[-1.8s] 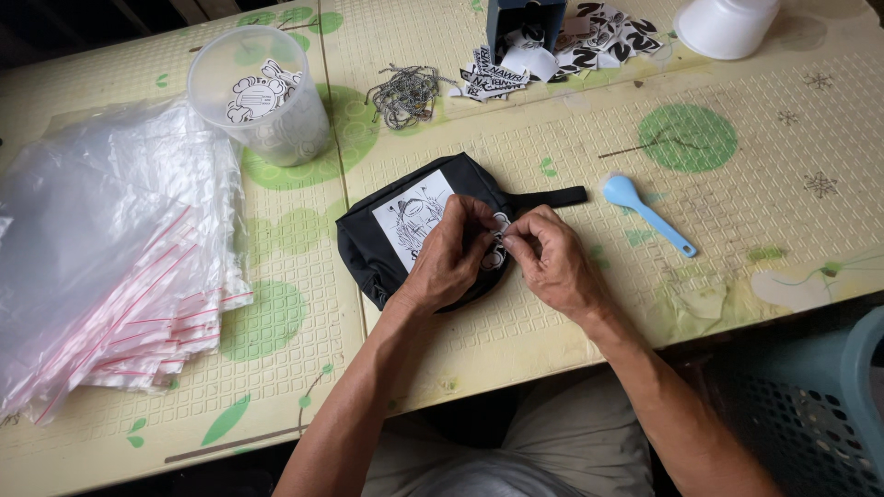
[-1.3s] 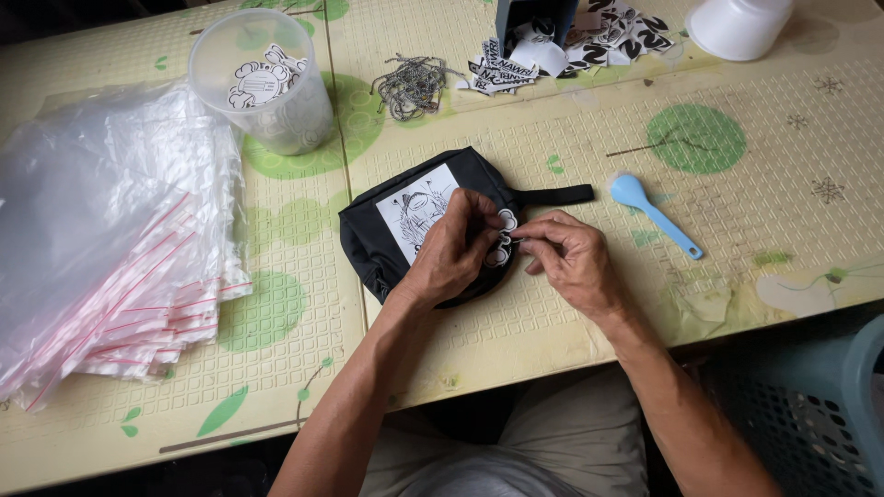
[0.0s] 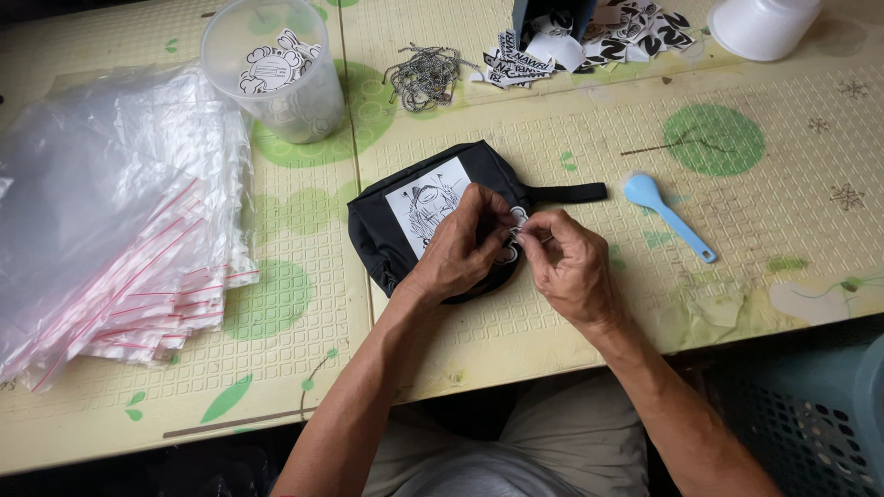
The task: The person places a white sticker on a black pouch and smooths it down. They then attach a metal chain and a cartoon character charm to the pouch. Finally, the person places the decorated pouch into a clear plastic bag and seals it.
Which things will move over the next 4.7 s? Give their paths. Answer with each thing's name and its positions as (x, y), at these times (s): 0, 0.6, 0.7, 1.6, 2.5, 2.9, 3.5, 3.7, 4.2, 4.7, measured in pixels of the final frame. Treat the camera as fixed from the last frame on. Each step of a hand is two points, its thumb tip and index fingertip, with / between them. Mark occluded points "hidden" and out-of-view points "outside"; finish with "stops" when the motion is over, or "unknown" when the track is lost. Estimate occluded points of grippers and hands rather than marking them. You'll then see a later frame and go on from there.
left hand: (509, 239)/(509, 216) (507, 236)/(503, 213) (508, 235)/(504, 213) (509, 242)/(501, 216) (505, 240)/(501, 211) (511, 243)/(501, 212) (509, 244)/(500, 219) (508, 240)/(498, 217) (507, 234)/(494, 212) (505, 235)/(492, 210)

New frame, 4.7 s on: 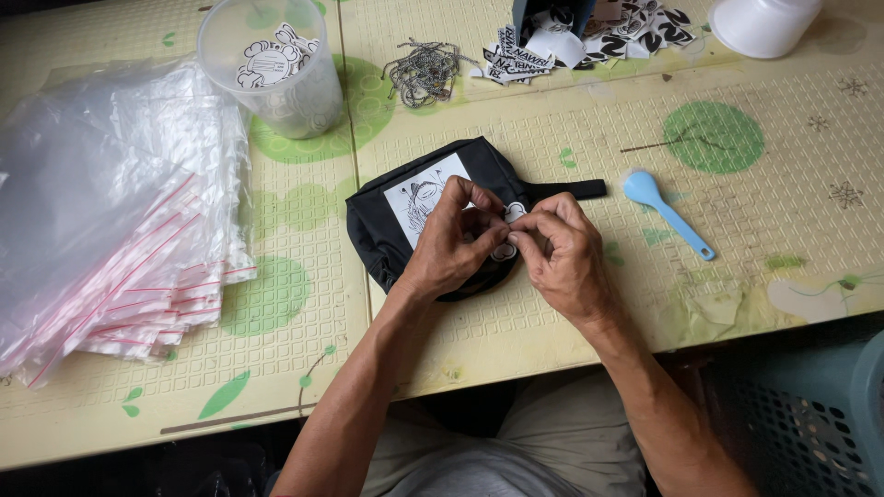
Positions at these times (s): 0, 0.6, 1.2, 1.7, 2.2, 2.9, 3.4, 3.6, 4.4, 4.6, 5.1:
skull and crossbones charm with chain: (506, 229) (506, 229) (505, 230) (504, 229) (504, 228) (504, 228) (505, 226) (506, 226) (476, 232) (467, 240) (466, 241)
left hand: (504, 232)/(491, 207) (511, 236)/(501, 200) (513, 232)/(493, 197) (513, 231)/(498, 199) (514, 253)/(519, 230) (519, 248)/(521, 236) (510, 244)/(513, 238) (512, 245)/(514, 239) (410, 282)/(398, 249) (401, 283)/(386, 242) (407, 282)/(382, 236)
right hand: (511, 230)/(515, 227) (521, 228)/(523, 229) (517, 233)/(518, 231) (515, 237)/(518, 233) (527, 231)/(530, 229) (526, 238)/(530, 238) (522, 243)/(522, 242) (523, 243)/(523, 242) (503, 237)/(513, 240) (495, 242)/(508, 245) (557, 76)/(553, 76)

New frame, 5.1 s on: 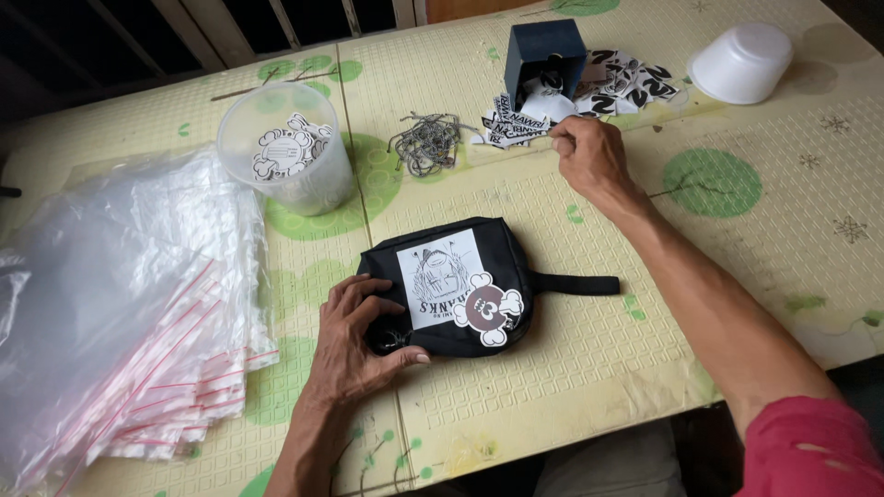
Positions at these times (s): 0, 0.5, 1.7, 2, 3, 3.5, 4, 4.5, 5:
small NAWRI logo sticker: hidden hidden hidden (498, 118) (410, 255) (421, 262) (423, 264) (412, 249) (413, 251)
left hand: (433, 360)/(403, 313) (426, 338)/(398, 309) (396, 317)/(380, 304) (388, 314)/(376, 299) (392, 259)/(397, 245) (402, 264)/(411, 252) (400, 264)/(412, 251) (392, 256)/(399, 243) (396, 256)/(398, 245)
right hand: (556, 140)/(552, 140) (540, 135)/(535, 135) (526, 107)/(515, 106) (512, 119)/(495, 119) (426, 254)/(424, 242) (441, 249)/(434, 239) (445, 260)/(438, 247) (445, 240)/(439, 225) (430, 246)/(422, 241)

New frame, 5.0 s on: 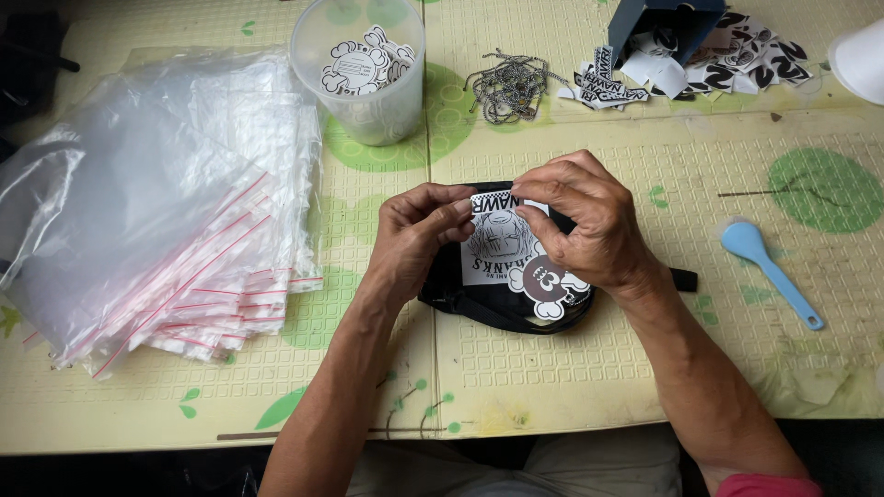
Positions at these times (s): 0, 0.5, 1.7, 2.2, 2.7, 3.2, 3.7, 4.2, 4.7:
black pouch with white illustrated panel: (504, 257) (504, 257) (506, 254) (508, 254) (555, 261) (550, 265) (551, 266) (552, 259) (565, 262)
skull and crossbones charm with chain: (548, 280) (548, 280) (547, 278) (548, 273) (593, 284) (588, 286) (588, 286) (588, 280) (601, 287)
small NAWRI logo sticker: (493, 202) (489, 206) (544, 251) stops
clear zip bag with red seal: hidden hidden hidden hidden (153, 211) (92, 212) (152, 225) (265, 255) (300, 277)
left hand: (469, 204)/(471, 193) (465, 203)/(469, 190) (436, 211)/(430, 189) (412, 201)/(410, 181) (226, 196)/(227, 189) (88, 122)/(104, 55) (242, 336)/(188, 311) (401, 331)/(374, 306) (420, 260)/(421, 265)
right hand: (517, 200)/(511, 192) (509, 210)/(500, 206) (588, 207)/(585, 204) (595, 238)/(592, 207) (646, 253)/(648, 224) (642, 255)/(643, 227) (645, 253)/(645, 227) (647, 252)/(646, 226) (663, 257)/(662, 235)

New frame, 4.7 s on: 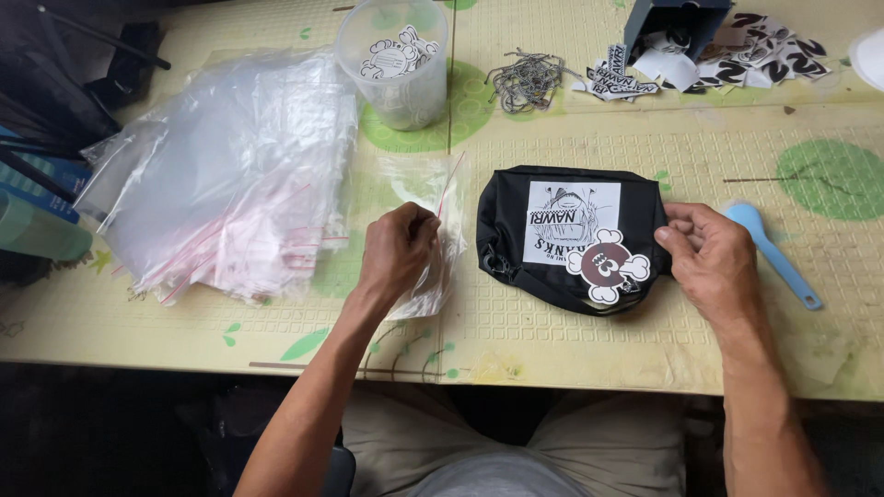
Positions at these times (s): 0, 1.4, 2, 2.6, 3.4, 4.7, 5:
black pouch with white illustrated panel: (570, 237) (577, 241) (496, 233) (436, 224) (553, 240) (489, 240) (489, 242)
skull and crossbones charm with chain: (606, 265) (619, 266) (525, 256) (554, 261) (590, 267) (520, 264) (521, 267)
small NAWRI logo sticker: (554, 218) (554, 218) (487, 211) (421, 203) (532, 222) (471, 223) (470, 226)
clear zip bag with red seal: (331, 228) (400, 223) (398, 224) (401, 224) (529, 239) stops
left hand: (434, 221)/(436, 227) (473, 200)/(485, 200) (488, 212)/(493, 210) (496, 208)/(496, 200) (409, 261)/(387, 222) (419, 159)/(407, 160) (421, 165)/(418, 170)
right hand: (661, 232)/(662, 212) (671, 226)/(671, 203) (583, 216)/(586, 205) (516, 202)/(513, 209) (640, 233)/(647, 225) (547, 294)/(575, 238) (666, 271)/(692, 250)

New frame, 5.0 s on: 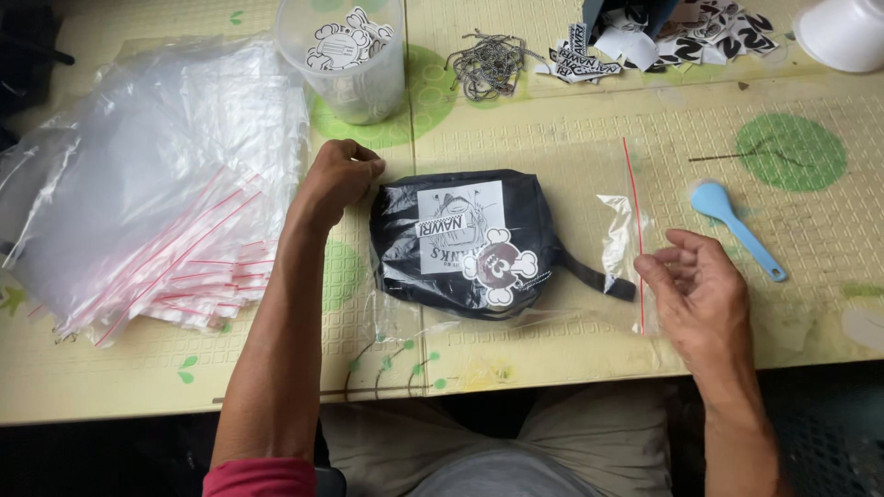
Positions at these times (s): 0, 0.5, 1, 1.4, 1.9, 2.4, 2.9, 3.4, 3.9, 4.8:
small NAWRI logo sticker: (441, 226) (452, 227) (452, 227) (453, 225) (453, 225) (450, 223) (445, 223) (445, 223) (449, 214) (456, 214)
left hand: (381, 163)/(378, 168) (378, 163)/(375, 154) (365, 173)/(361, 171) (380, 148)/(363, 133) (388, 172)/(374, 155) (377, 155)/(377, 152) (381, 138)/(371, 146) (384, 150)/(372, 154) (372, 137)/(363, 152) (374, 313)/(366, 304)
right hand: (644, 259)/(667, 236) (662, 275)/(694, 241) (418, 327)/(400, 320) (396, 322)/(394, 322) (374, 326)/(377, 331) (388, 332)/(387, 343) (367, 363)/(362, 322) (616, 144)/(613, 140) (624, 128)/(624, 138) (636, 151)/(656, 148)

